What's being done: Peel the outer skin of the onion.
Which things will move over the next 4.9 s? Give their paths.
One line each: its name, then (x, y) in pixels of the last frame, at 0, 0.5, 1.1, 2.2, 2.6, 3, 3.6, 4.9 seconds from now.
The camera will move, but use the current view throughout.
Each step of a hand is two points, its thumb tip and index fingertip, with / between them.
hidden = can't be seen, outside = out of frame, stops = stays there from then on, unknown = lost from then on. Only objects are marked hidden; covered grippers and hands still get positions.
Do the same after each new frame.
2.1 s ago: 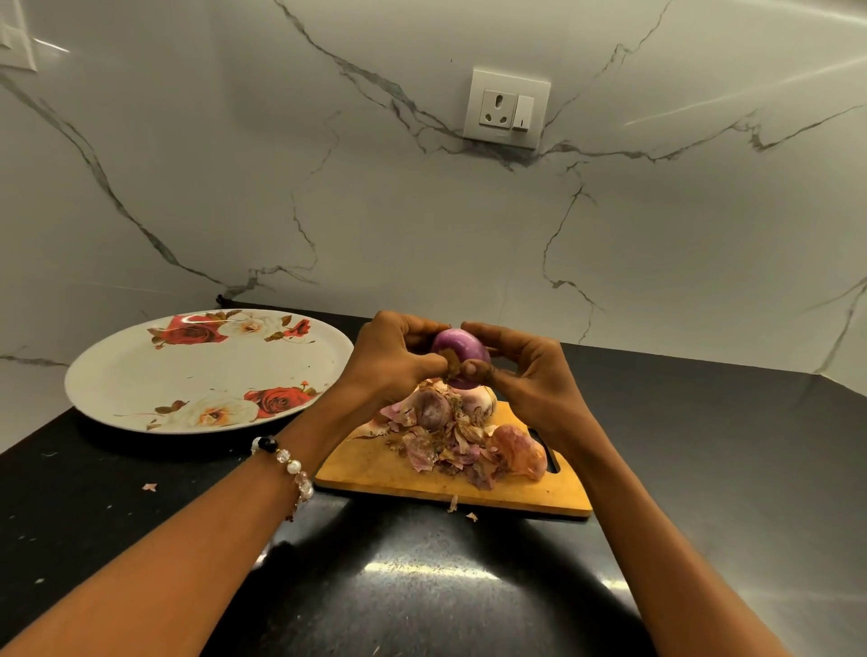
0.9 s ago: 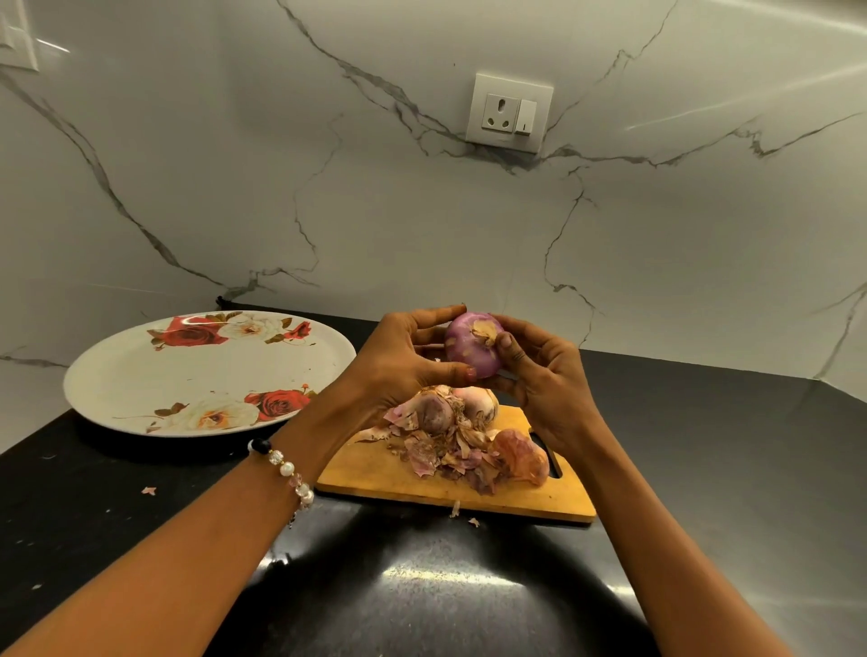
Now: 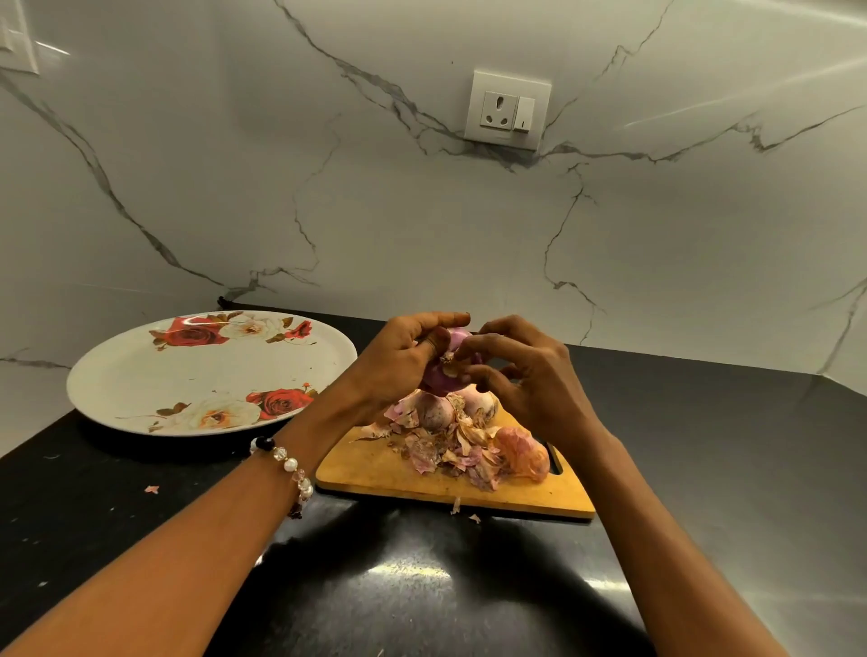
left hand: (442, 336)/(462, 316) (449, 334)/(472, 324) (449, 321)/(466, 313) (444, 310)/(457, 295) (453, 314)/(455, 289) (437, 301)/(449, 288) (433, 306)/(450, 296) (430, 304)/(433, 336)
right hand: (467, 367)/(459, 343) (477, 362)/(470, 350) (476, 351)/(468, 335) (485, 349)/(473, 336) (459, 362)/(458, 332) (481, 347)/(471, 321) (486, 343)/(479, 313) (452, 366)/(460, 330)

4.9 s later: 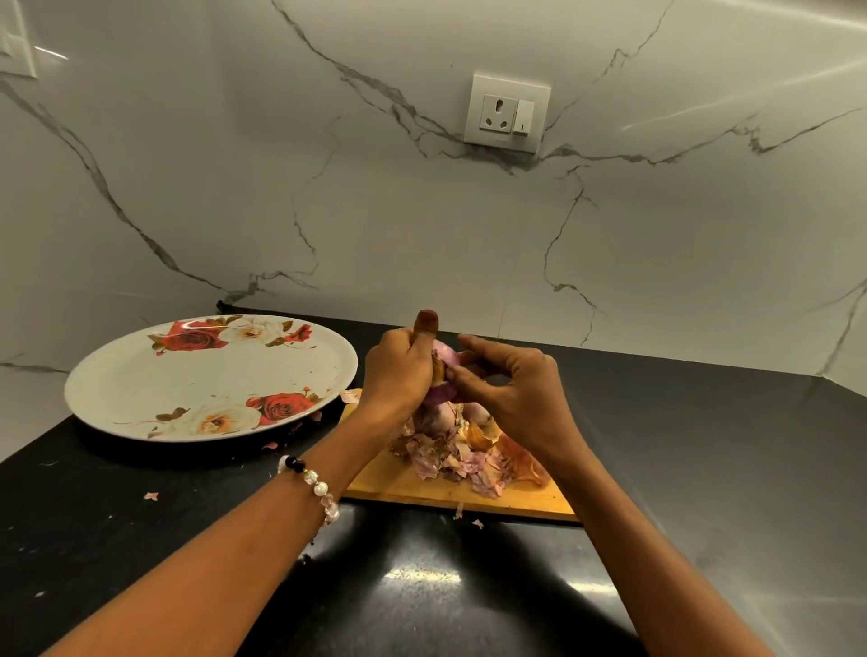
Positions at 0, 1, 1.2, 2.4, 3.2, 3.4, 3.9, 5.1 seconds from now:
purple onion: (439, 371) (439, 358) (440, 358) (429, 367) (431, 369) (432, 368) (441, 364) (426, 353)
left hand: (431, 307)/(434, 340) (415, 295)/(427, 327) (424, 300)/(427, 322) (416, 289)/(415, 349) (410, 284)/(424, 348) (410, 283)/(425, 344) (409, 283)/(428, 341) (388, 284)/(417, 322)
right hand: (454, 370)/(461, 333) (478, 355)/(463, 333) (459, 362)/(451, 345) (441, 371)/(443, 333) (452, 356)/(449, 335) (450, 353)/(450, 332) (491, 334)/(480, 323) (465, 348)/(454, 331)

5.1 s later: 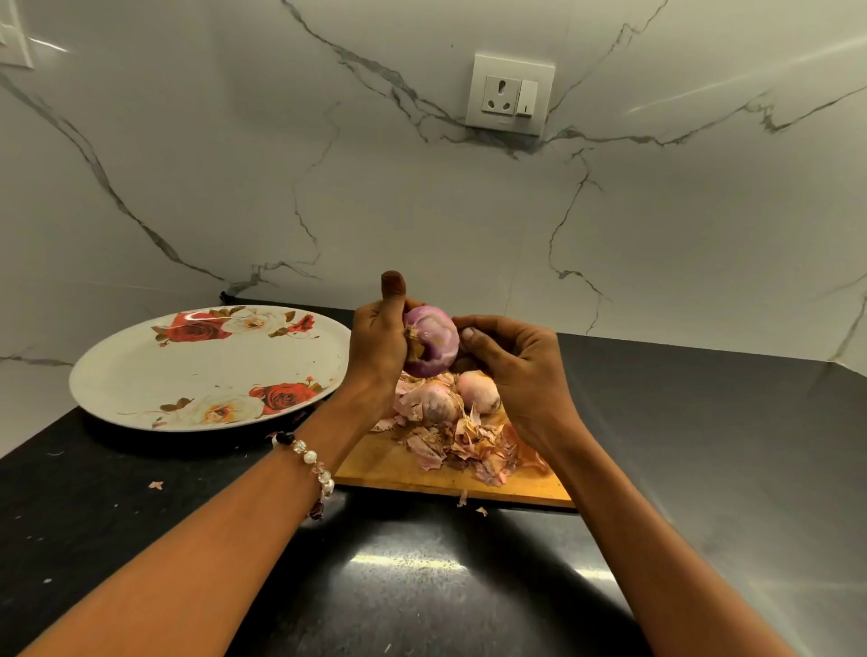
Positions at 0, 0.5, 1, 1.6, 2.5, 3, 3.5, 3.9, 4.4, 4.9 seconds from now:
purple onion: (428, 340) (433, 363) (438, 352) (429, 356) (445, 352) (443, 345) (446, 354) (447, 353) (451, 356) (447, 347)
left hand: (388, 270)/(419, 309) (426, 282)/(414, 291) (414, 273)/(420, 292) (397, 274)/(420, 291) (434, 291)/(436, 343) (426, 283)/(430, 336) (438, 292)/(432, 347) (444, 296)/(434, 347) (441, 296)/(436, 347) (432, 290)/(442, 322)
right hand: (468, 334)/(456, 317) (458, 348)/(455, 326) (472, 332)/(465, 310) (477, 347)/(466, 329) (464, 344)/(459, 323) (482, 344)/(476, 323) (460, 348)/(460, 322) (470, 339)/(464, 330) (473, 337)/(476, 340) (473, 338)/(469, 315)

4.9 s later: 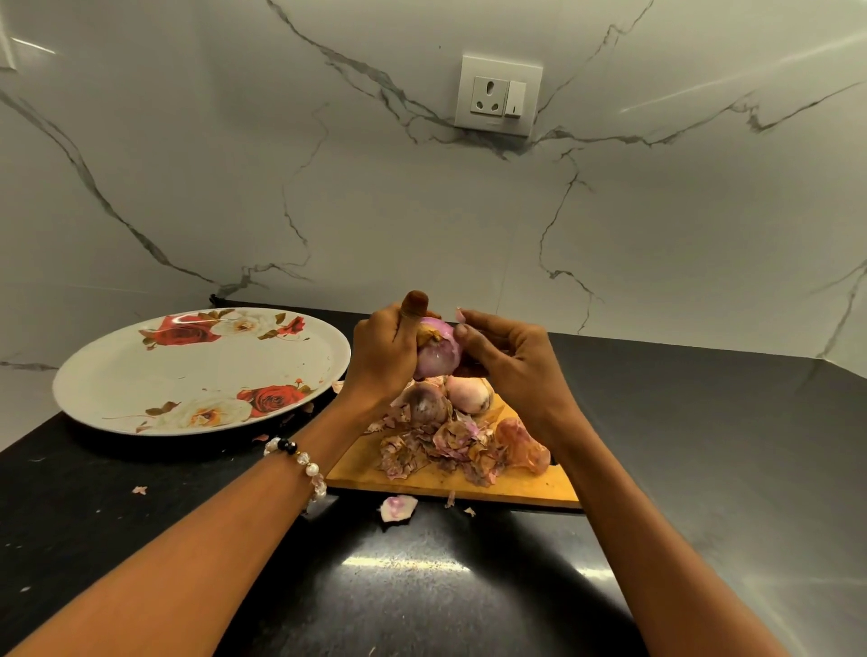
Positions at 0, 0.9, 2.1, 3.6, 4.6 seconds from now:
purple onion: (435, 348) (441, 339) (431, 326) (436, 346) (453, 336)
left hand: (419, 291)/(430, 324) (413, 289)/(425, 296) (393, 275)/(419, 296) (462, 363)/(448, 324) (474, 368)/(451, 295)
right hand: (461, 339)/(457, 316) (459, 335)/(463, 294) (474, 329)/(469, 296) (483, 330)/(470, 319) (483, 331)/(485, 297)

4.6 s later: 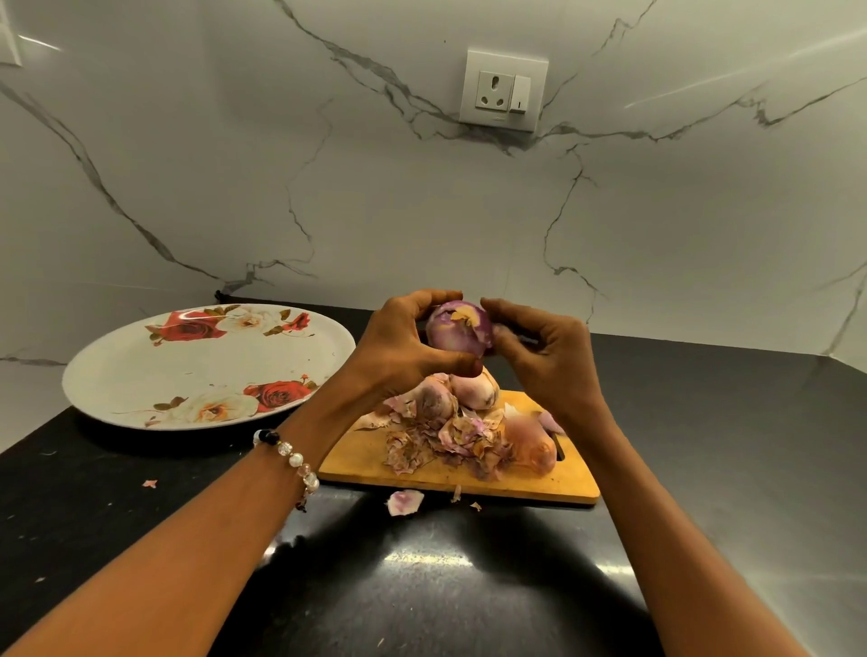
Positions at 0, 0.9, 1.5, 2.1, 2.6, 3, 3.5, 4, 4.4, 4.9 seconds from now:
purple onion: (458, 332) (454, 332) (449, 331) (443, 328) (451, 349) (450, 344) (447, 338) (451, 327) (454, 332) (443, 339)
left hand: (479, 363)/(457, 291) (472, 368)/(459, 302) (458, 368)/(459, 297) (445, 346)/(451, 302) (465, 377)/(464, 314) (468, 372)/(458, 310) (454, 358)/(460, 303) (440, 316)/(454, 297) (437, 315)/(460, 326) (427, 324)/(453, 313)
right hand: (488, 327)/(490, 293) (483, 333)/(501, 280) (491, 325)/(484, 307) (483, 327)/(482, 305) (467, 355)/(469, 309) (468, 337)/(476, 303) (503, 325)/(497, 321) (469, 344)/(466, 317) (488, 335)/(482, 309) (519, 320)/(499, 317)

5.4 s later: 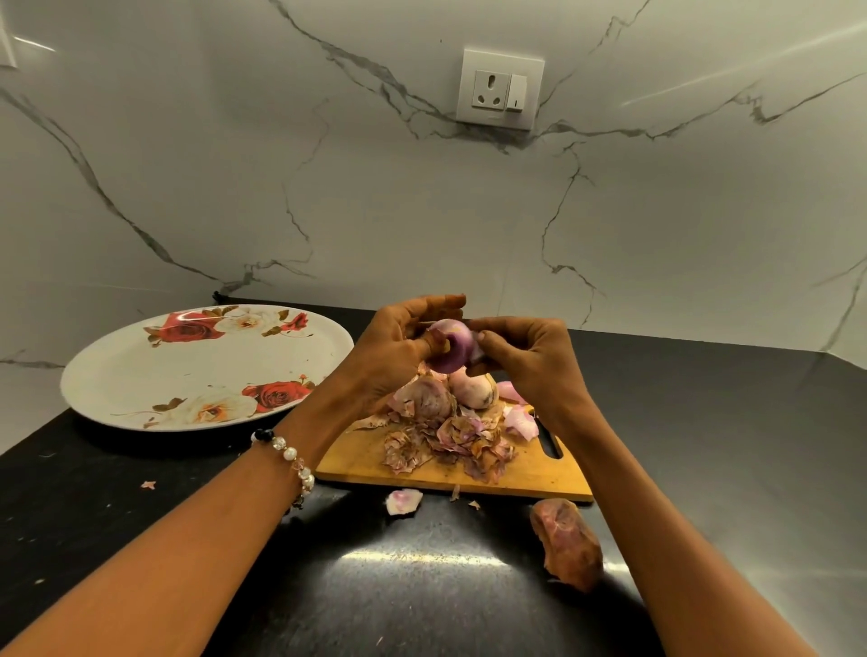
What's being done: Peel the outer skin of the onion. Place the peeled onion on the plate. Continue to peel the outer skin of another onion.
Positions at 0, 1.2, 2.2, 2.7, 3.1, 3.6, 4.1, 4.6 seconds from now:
purple onion: (448, 345) (448, 350) (465, 330) (330, 332) (277, 362) (300, 371) stops
left hand: (450, 337)/(461, 298) (448, 349)/(452, 309) (417, 319)/(423, 302) (160, 297)/(169, 286) (167, 309)/(180, 301) (243, 312)/(243, 305) (468, 352)/(471, 339) (466, 378)/(466, 339)
right hand: (478, 338)/(472, 323) (465, 349)/(462, 327) (456, 361)/(460, 308) (287, 361)/(319, 313) (237, 384)/(278, 330) (392, 323)/(394, 302) (481, 415)/(470, 358) (471, 399)/(471, 355)

